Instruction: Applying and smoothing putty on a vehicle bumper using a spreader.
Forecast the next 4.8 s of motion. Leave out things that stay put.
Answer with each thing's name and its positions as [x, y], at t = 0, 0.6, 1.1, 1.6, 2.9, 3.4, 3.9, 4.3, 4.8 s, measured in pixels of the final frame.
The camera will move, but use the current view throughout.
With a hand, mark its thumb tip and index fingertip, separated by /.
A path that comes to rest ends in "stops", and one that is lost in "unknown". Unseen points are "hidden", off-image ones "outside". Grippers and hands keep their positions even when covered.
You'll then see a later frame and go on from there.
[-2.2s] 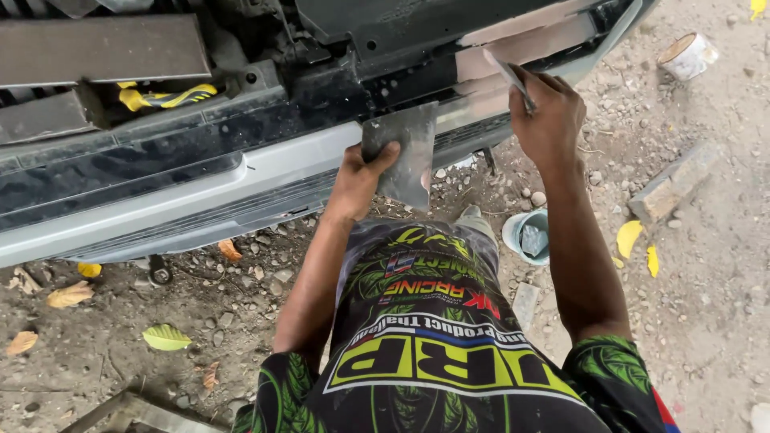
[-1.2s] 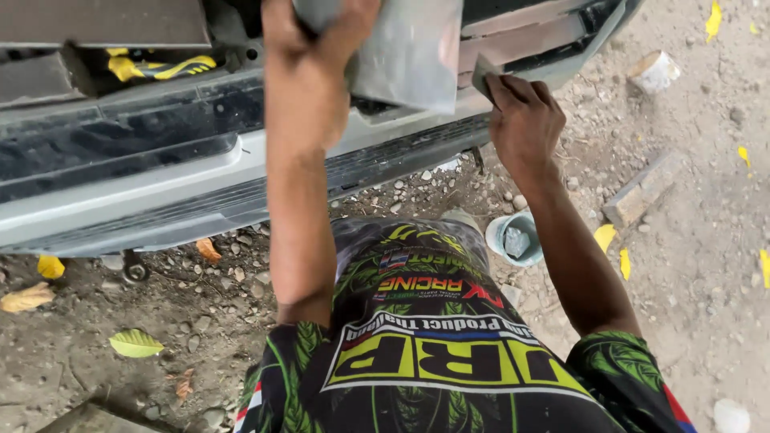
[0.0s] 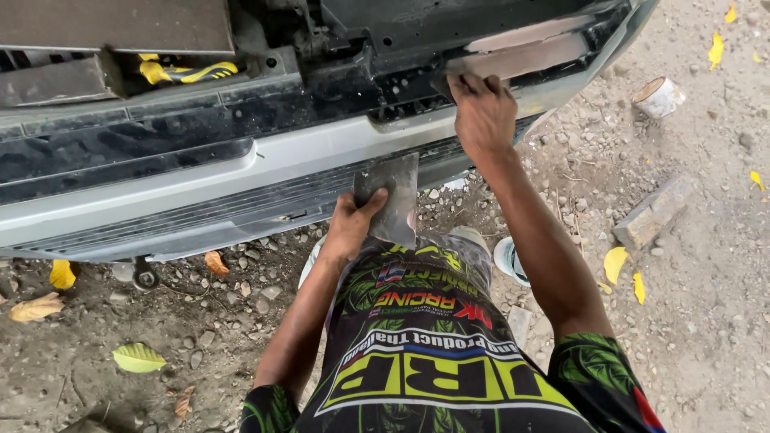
wide metal putty spreader: [390, 197] [428, 137] [466, 136] hidden [418, 184] [426, 188] stops
metal putty spreader with dark grip: [452, 81] [507, 156] [510, 178] hidden [484, 101] [496, 110] [485, 94] [485, 100] [480, 107]
left hand: [384, 193]/[389, 205] [417, 128]/[423, 135] [458, 134]/[450, 145] [551, 224]/[546, 197] [417, 184]/[403, 206] [426, 191]/[411, 210] stops
right hand: [466, 95]/[453, 73] [512, 173]/[505, 164] [529, 207]/[509, 188] [604, 167]/[609, 149] [475, 118]/[474, 97] [497, 133]/[498, 108] [492, 103]/[494, 82] [494, 115]/[490, 90] [492, 124]/[485, 102]

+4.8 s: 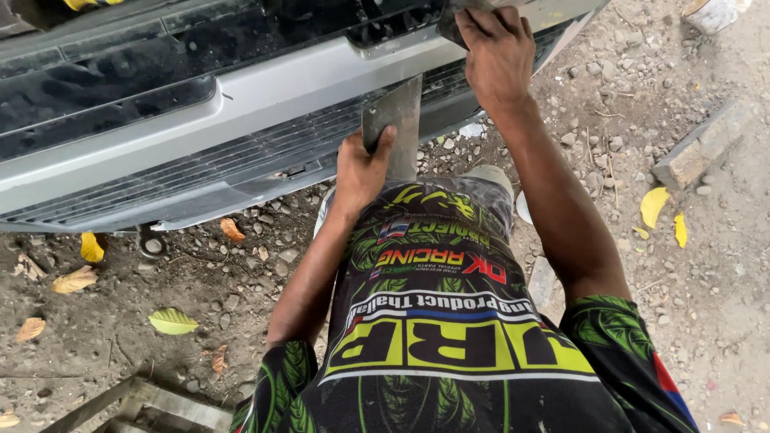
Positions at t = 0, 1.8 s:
wide metal putty spreader: [395, 124] [409, 133]
metal putty spreader with dark grip: [460, 20] [490, 95]
left hand: [392, 129]/[382, 153] [398, 123]/[403, 120]
right hand: [478, 41]/[464, 12] [504, 100]/[508, 64]

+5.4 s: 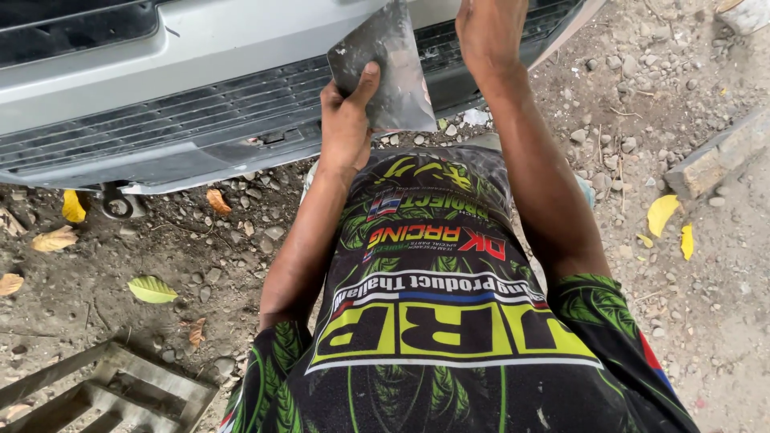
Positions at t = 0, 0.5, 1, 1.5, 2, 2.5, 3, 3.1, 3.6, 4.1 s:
wide metal putty spreader: [385, 72] [389, 75] [390, 73] [385, 57] [390, 49] [409, 30] outside outside [351, 4] [357, 16]
metal putty spreader with dark grip: hidden hidden [450, 10] outside [495, 29] [494, 35] [425, 23] [429, 37] [489, 11] [487, 4]
left hand: [372, 67]/[380, 69] [376, 71]/[385, 71] [379, 67]/[387, 70] [375, 52]/[382, 60] [377, 43]/[383, 58] [400, 33]/[396, 72] outside/[366, 14] outside outside/[334, 13] [343, 5]/[352, 23]

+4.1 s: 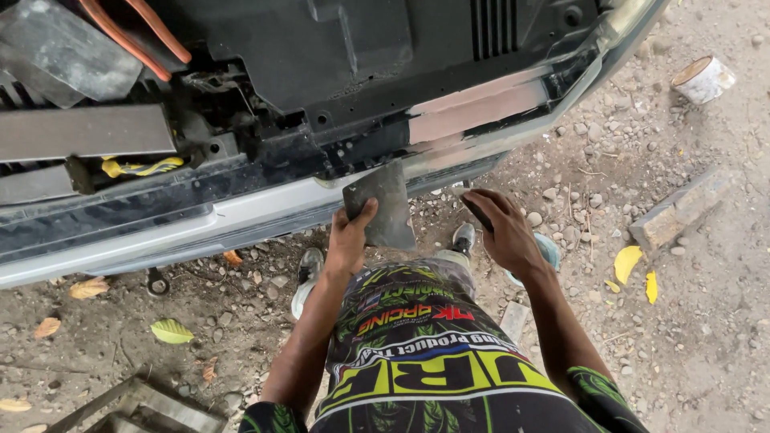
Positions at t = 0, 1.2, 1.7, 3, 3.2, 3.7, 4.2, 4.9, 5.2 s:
wide metal putty spreader: [381, 206] [398, 189] [394, 211] [375, 218] [375, 218] [376, 222] [371, 204] [377, 211] [368, 217]
metal putty spreader with dark grip: [476, 210] [450, 245] [442, 251] [467, 149] [466, 145] [461, 150] [462, 201] [447, 156] [453, 159]
left hand: [372, 203]/[376, 205] [396, 198]/[396, 213] [387, 212]/[391, 215] [369, 214]/[374, 221] [369, 214]/[374, 221] [372, 215]/[374, 225] [358, 203]/[362, 207] [371, 212]/[374, 217] [362, 217]/[364, 225]
right hand: [490, 227]/[467, 193] [453, 258]/[438, 239] [431, 280]/[429, 248] [442, 165]/[452, 144] [437, 158]/[446, 136] [433, 171]/[439, 146] [448, 211]/[448, 187] [426, 183]/[433, 159] [445, 189]/[456, 153]

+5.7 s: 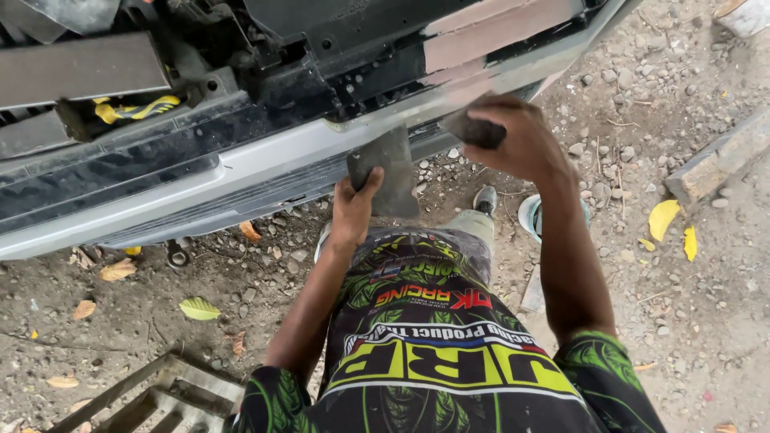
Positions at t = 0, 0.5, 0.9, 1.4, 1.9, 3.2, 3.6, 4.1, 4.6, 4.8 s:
wide metal putty spreader: [385, 173] [418, 177] [422, 191] [405, 219] [428, 200] [401, 172] [389, 166] stops
metal putty spreader with dark grip: [474, 124] [503, 205] [459, 238] [469, 239] [451, 241] [502, 179] [487, 84] [479, 70] [469, 82] [471, 65]
left hand: [379, 168]/[383, 179] [411, 183]/[410, 188] [418, 208]/[417, 209] [395, 210]/[403, 209] [425, 219]/[420, 204] [399, 174]/[397, 187] [385, 166]/[383, 181] [383, 166]/[378, 192] stops
right hand: [464, 155]/[468, 116] [487, 225]/[489, 197] [447, 260]/[444, 238] [457, 265]/[454, 239] [438, 268]/[437, 241] [527, 202]/[513, 160] [505, 95]/[498, 81] [492, 99]/[485, 66] [487, 99]/[474, 82] [487, 90]/[481, 61]

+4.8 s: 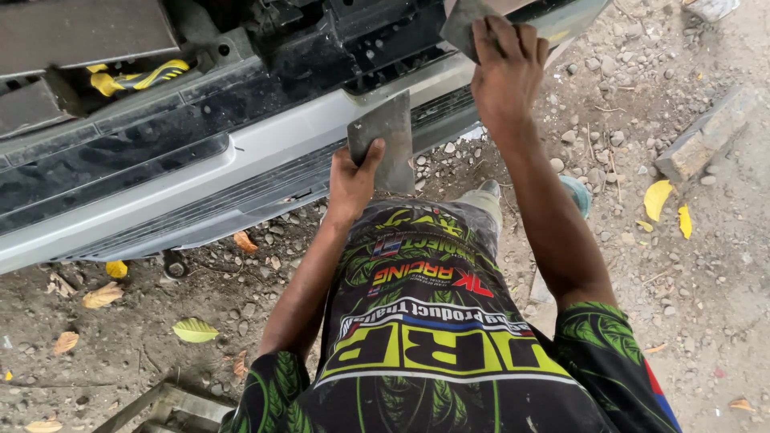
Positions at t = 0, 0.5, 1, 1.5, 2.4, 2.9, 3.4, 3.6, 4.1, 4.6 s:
wide metal putty spreader: [384, 141] [385, 147] [383, 151] [398, 142] [430, 172] [432, 173] [435, 175] [441, 173] [465, 163] [436, 165]
metal putty spreader with dark grip: [469, 26] [459, 24] [439, 38] [462, 177] [506, 76] [503, 82] [497, 107] [511, 176] [494, 213] [491, 214]
left hand: [380, 145]/[377, 170] [381, 147]/[379, 172] [380, 150]/[377, 177] [385, 142]/[392, 140] [424, 171]/[427, 175] [427, 174]/[429, 179] [431, 175]/[435, 172] [432, 171]/[437, 169] [463, 188]/[454, 200] [429, 174]/[434, 188]
right hand: [488, 54]/[480, 20] [472, 42]/[473, 16] [462, 67]/[448, 30] [466, 187]/[454, 168] [517, 92]/[515, 57] [506, 97]/[504, 63] [515, 123]/[501, 100] [523, 175]/[520, 171] [483, 218]/[481, 210] [483, 241]/[484, 223]

